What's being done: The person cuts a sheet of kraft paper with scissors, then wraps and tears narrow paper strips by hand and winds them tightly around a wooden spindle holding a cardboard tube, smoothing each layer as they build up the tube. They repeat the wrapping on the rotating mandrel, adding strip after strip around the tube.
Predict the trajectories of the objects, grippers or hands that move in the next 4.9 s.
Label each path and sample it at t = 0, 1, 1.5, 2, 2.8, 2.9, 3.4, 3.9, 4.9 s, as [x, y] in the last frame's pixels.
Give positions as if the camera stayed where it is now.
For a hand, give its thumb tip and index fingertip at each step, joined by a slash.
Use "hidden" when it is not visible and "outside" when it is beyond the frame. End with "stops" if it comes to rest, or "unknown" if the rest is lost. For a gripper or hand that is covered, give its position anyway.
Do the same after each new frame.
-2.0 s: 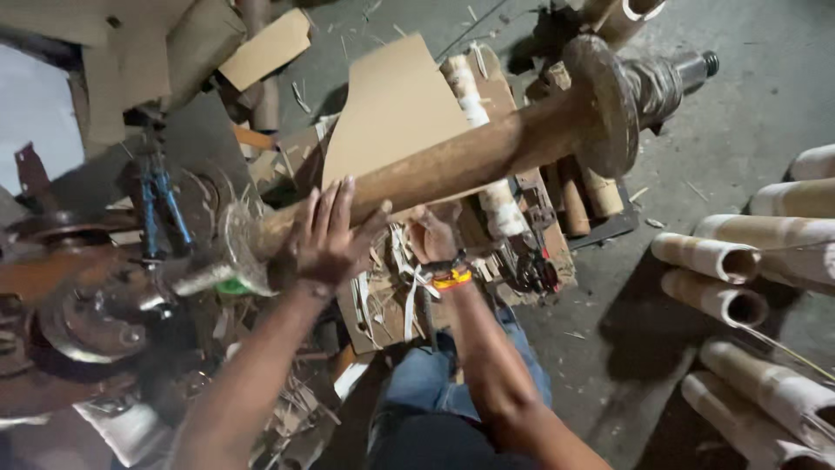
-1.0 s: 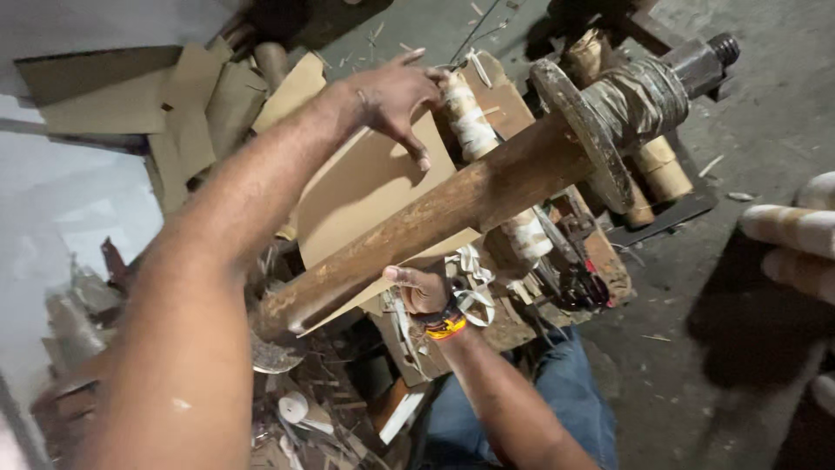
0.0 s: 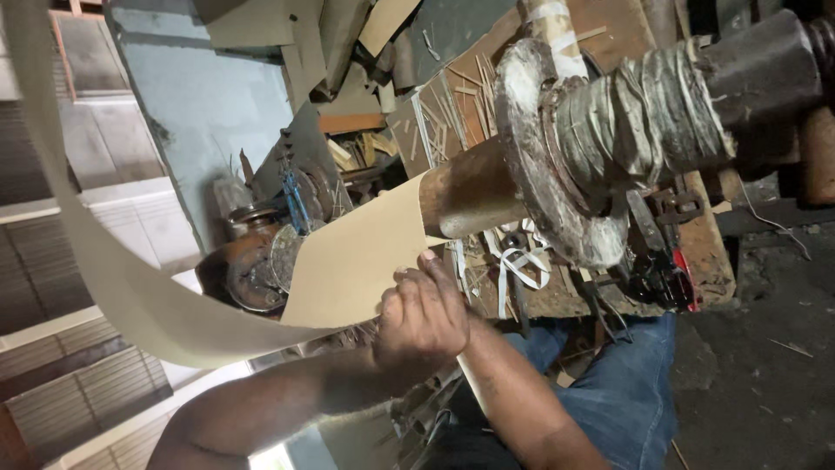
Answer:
long kraft paper sheet: [333, 274] hidden hidden [167, 242] [359, 222] [364, 232] [369, 238] [371, 237] [356, 214]
large black-handled scissors: [648, 258] [648, 258] [648, 258] [634, 422] [483, 418] [470, 395] [465, 380] [481, 359] [491, 348]
right hand: [393, 294]/[400, 287] [583, 308]/[623, 295] [640, 270]/[662, 266] [627, 436]/[621, 431] outside/[491, 436] [440, 464]/[480, 415] [432, 440]/[472, 394] [456, 394]/[475, 388] [470, 381]/[478, 378]

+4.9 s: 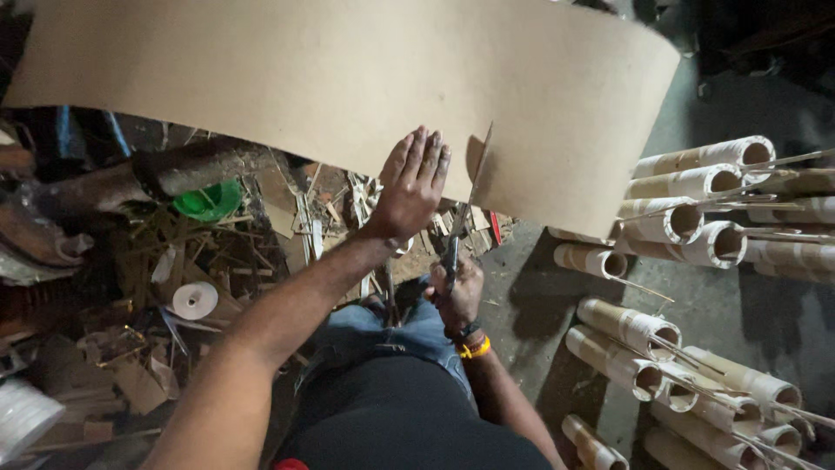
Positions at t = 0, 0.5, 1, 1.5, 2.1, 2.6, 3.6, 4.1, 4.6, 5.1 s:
long kraft paper sheet: [352, 85] [338, 87] [315, 85] [301, 79] [243, 61] [240, 38] hidden hidden outside hidden
small kraft paper piece: hidden hidden hidden hidden [568, 126] [568, 126] [568, 126] [576, 100] [586, 73] [596, 42]
large black-handled scissors: [463, 219] [472, 213] [478, 189] [489, 148] [483, 96] [492, 45] hidden hidden hidden [547, 70]
left hand: [433, 180]/[442, 144] [433, 197]/[444, 165] [428, 212]/[438, 178] [417, 219]/[430, 181] [405, 197]/[420, 155] [414, 162]/[424, 126] unknown
right hand: [436, 265]/[436, 265] [447, 249]/[446, 252] [444, 227]/[442, 231] [458, 198]/[449, 195] [458, 142]/[449, 141] [480, 88]/[478, 101] unknown

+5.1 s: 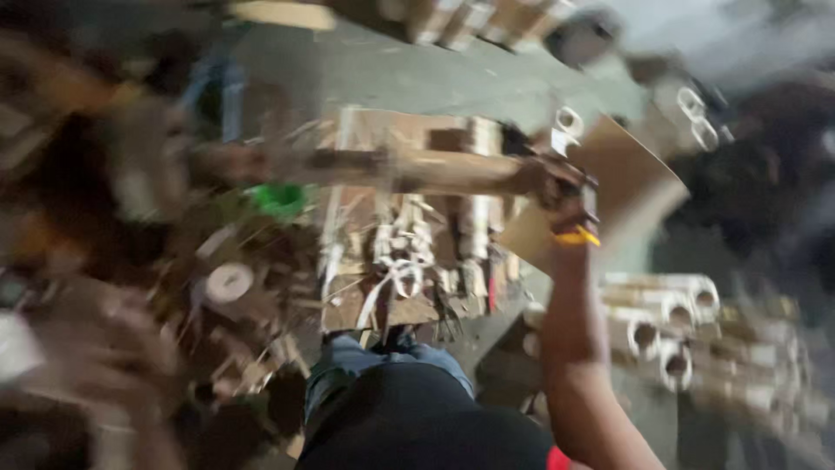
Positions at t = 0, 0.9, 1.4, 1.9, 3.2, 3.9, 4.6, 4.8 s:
small kraft paper piece: [620, 185] [455, 274] [403, 240] stops
large black-handled scissors: [581, 193] [566, 347] [488, 284] [473, 288] [480, 288] stops
flat roll of white strip: [228, 282] [228, 282] [228, 282] [228, 282] [557, 311] [475, 269] [465, 237] [491, 199]
left hand: [185, 307]/[125, 274] [398, 297]/[410, 292] [385, 285]/[389, 260] [264, 291]/[224, 276] [428, 274]/[429, 280] [461, 165]/[458, 155] [459, 226]/[456, 233] [479, 233]/[469, 233]
right hand: [556, 167]/[560, 180] [551, 345]/[549, 343] [470, 307]/[483, 301] [467, 307]/[473, 302] [542, 335]/[549, 313] [491, 266]/[498, 256] [474, 235]/[484, 227] [492, 206]/[497, 196]

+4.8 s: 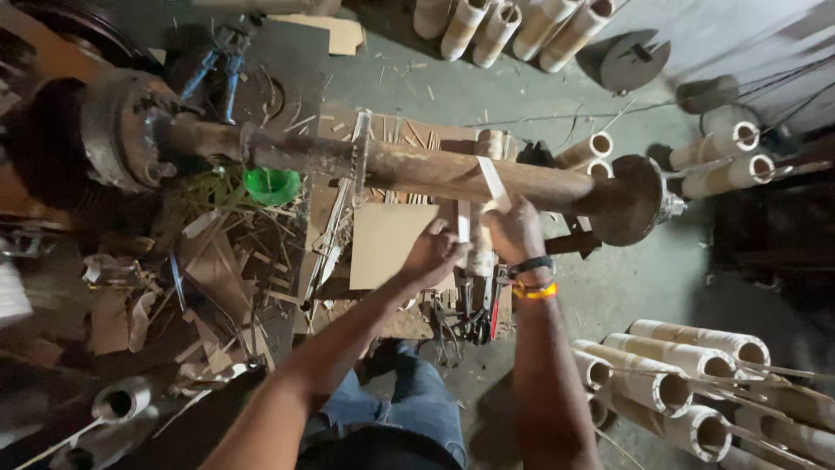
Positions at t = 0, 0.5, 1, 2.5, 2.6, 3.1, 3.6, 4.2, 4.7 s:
small kraft paper piece: [394, 244] [394, 244] [394, 244] [394, 244] [394, 244] [394, 244] [394, 244] [385, 242] [432, 224]
flat roll of white strip: [496, 211] [492, 216] [521, 210] [443, 240] [450, 235] [448, 195] [442, 206] [420, 254] [436, 238]
left hand: [472, 244]/[463, 244] [469, 250]/[465, 258] [480, 203]/[483, 190] unknown
right hand: [487, 215]/[495, 206] [477, 228]/[485, 219] [501, 217]/[509, 199] [436, 241]/[444, 237] [440, 229]/[448, 231] [434, 205]/[452, 198] [499, 252]/[509, 244] [403, 275]/[407, 247] [493, 236]/[490, 221]

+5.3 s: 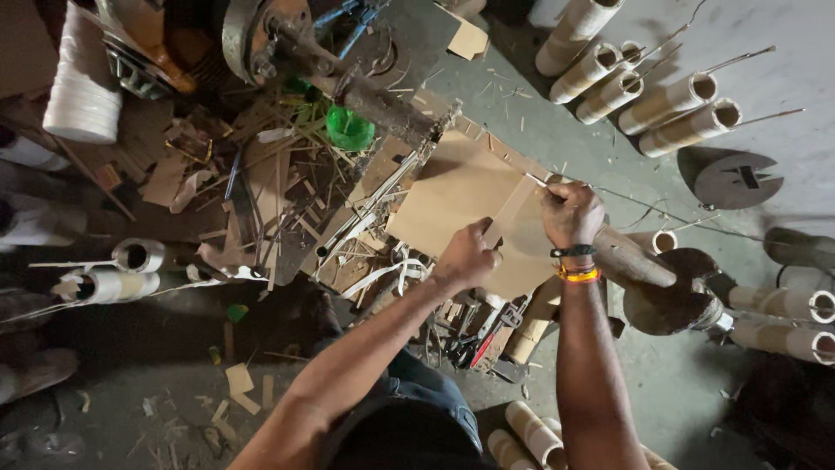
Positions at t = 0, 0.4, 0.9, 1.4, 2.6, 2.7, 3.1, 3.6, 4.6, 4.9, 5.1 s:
small kraft paper piece: [476, 209] [481, 209] [490, 214] [497, 211] [491, 194] [490, 196] [489, 189] [507, 195] [484, 188] [475, 192] [502, 212]
flat roll of white strip: [488, 238] [477, 244] [476, 253] [475, 256] [461, 249] [461, 250] [459, 246] [459, 245] [461, 261] [465, 258] [469, 259]
left hand: [493, 255]/[496, 227] [481, 254]/[482, 224] [483, 264]/[484, 234] [480, 268]/[488, 237] [469, 261]/[476, 235] [470, 262]/[477, 237] [461, 258]/[473, 233] [465, 251]/[476, 233] [468, 268]/[475, 249] stops
right hand: [545, 191]/[550, 188] [539, 191]/[554, 186] [536, 249]/[547, 243] [520, 239]/[594, 240] [517, 235]/[558, 204] [516, 236]/[559, 205] [517, 230]/[561, 197] [597, 284]/[606, 266] [526, 191]/[546, 177] [536, 147]/[549, 115] [461, 160]/[478, 127]

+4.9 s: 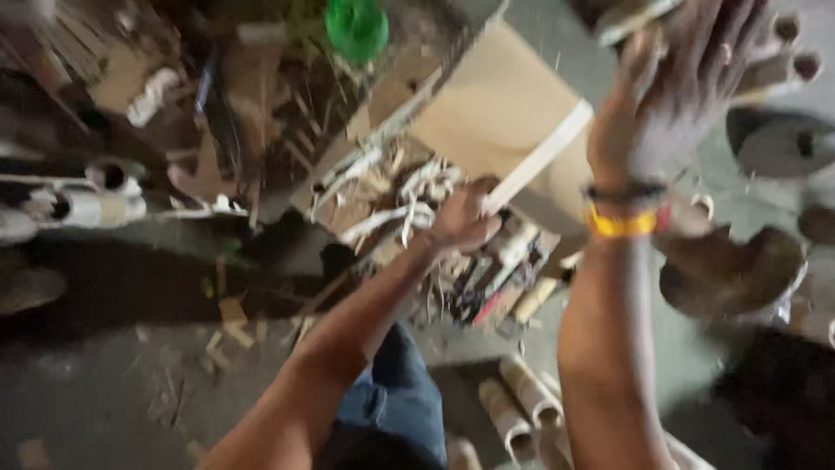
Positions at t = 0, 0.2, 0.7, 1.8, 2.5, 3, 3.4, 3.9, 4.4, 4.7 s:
small kraft paper piece: [509, 124] [539, 153] [536, 157] [564, 154] [570, 150] [566, 141] [560, 135] [564, 137] [565, 132] [543, 117]
flat roll of white strip: [487, 206] [490, 208] [477, 227] [488, 219] [487, 217] [488, 222] hidden hidden hidden [501, 192]
left hand: [493, 221]/[503, 196] [493, 222]/[502, 197] [481, 236]/[497, 212] [503, 225]/[510, 199] [492, 229]/[503, 213] [502, 225]/[515, 202] [496, 218]/[514, 188] [512, 204]/[523, 186] [513, 192]/[525, 170] [504, 201]/[512, 178]
right hand: [613, 58]/[638, 10] [499, 76]/[527, 30] [500, 77]/[510, 25] [467, 92]/[498, 42] [484, 82]/[512, 27] [464, 123]/[473, 69] [461, 114]/[468, 76] [473, 101]/[478, 67] [470, 103]/[474, 61] [568, 77]/[592, 50]

